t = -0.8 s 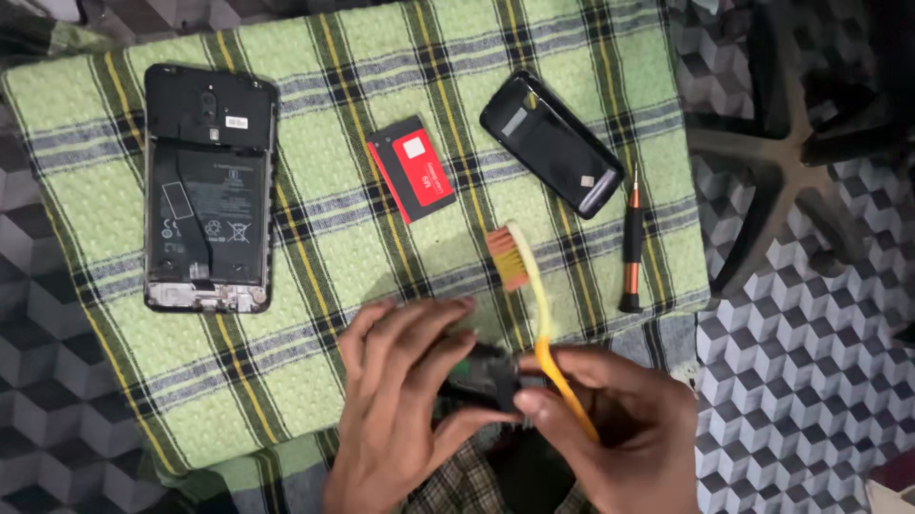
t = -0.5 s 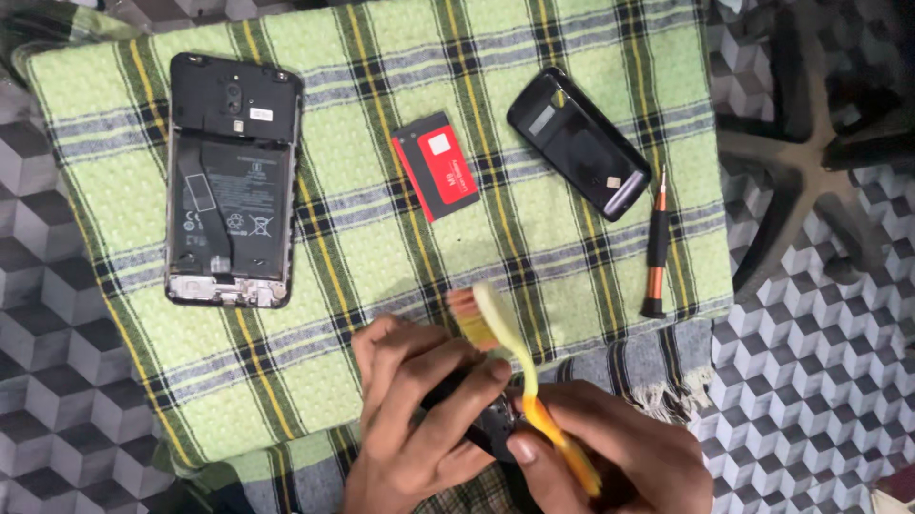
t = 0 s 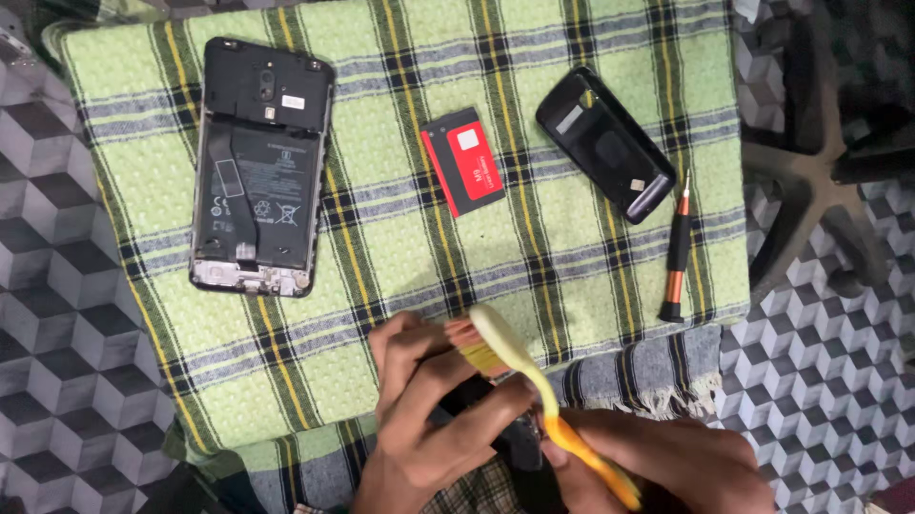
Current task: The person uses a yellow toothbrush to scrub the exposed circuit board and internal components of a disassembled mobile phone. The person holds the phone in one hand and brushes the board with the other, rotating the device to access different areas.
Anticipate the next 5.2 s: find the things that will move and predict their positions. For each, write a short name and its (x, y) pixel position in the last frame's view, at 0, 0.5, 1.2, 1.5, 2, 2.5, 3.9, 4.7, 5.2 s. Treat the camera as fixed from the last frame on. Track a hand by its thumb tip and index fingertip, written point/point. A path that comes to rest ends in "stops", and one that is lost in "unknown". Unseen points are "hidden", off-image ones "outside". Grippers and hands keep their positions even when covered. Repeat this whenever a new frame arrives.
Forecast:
yellow toothbrush: (552, 418) (559, 426) (564, 395) (556, 377) (591, 347) (581, 423) (588, 440) (688, 498) (670, 501)
black keypad phone: (497, 420) (501, 427) (494, 406) (494, 394) (501, 374) (514, 387) (519, 406) (546, 377) (550, 367)
left hand: (549, 405)/(528, 386) (540, 400)/(533, 389) (537, 398)/(534, 385) (533, 391)/(533, 370) (538, 399)/(522, 345) (573, 412)/(548, 350) (576, 421)/(531, 354) (437, 390)/(385, 280) (525, 375)/(490, 270)
right hand: (552, 444)/(558, 417) (558, 451)/(571, 418) (545, 410)/(572, 379) (552, 404)/(574, 382) (586, 389)/(595, 347) (595, 426)/(585, 371) (586, 422)/(582, 380) (625, 440)/(632, 415) (613, 425)/(638, 428)

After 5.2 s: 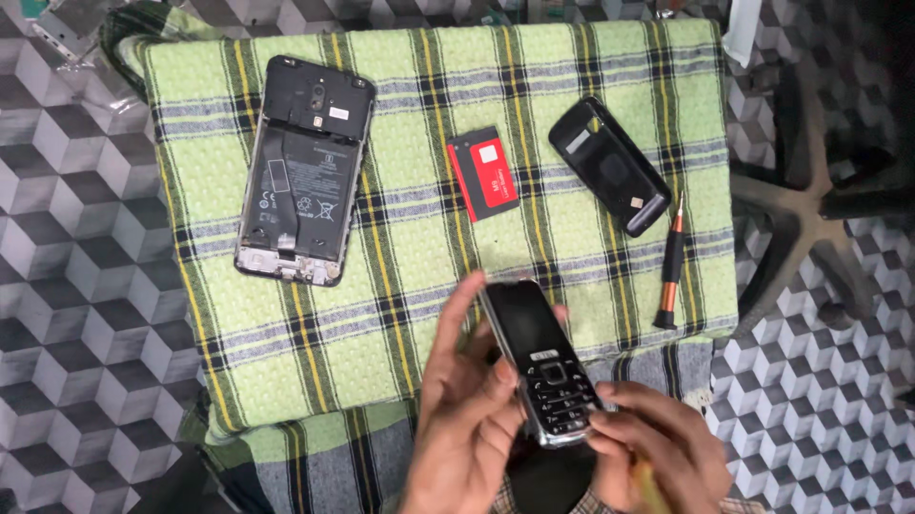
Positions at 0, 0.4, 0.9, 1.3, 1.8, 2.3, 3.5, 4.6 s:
yellow toothbrush: (649, 485) (539, 454) (538, 451) (572, 441) (547, 438) (670, 388) (520, 246) (521, 344)
black keypad phone: (539, 360) (492, 314) (496, 306) (499, 306) (490, 304) (497, 300) (527, 317) (513, 310)
left hand: (516, 361)/(484, 270) (521, 335)/(449, 232) (518, 325)/(451, 222) (521, 320)/(459, 226) (523, 325)/(453, 228) (525, 352)/(484, 246) (519, 323)/(524, 267) (532, 324)/(538, 278)
right hand: (597, 417)/(619, 418) (552, 382)/(560, 360) (531, 362)/(557, 336) (547, 370)/(558, 334) (546, 359)/(552, 338) (570, 341)/(587, 305) (538, 331)/(556, 296) (597, 325)/(567, 282)

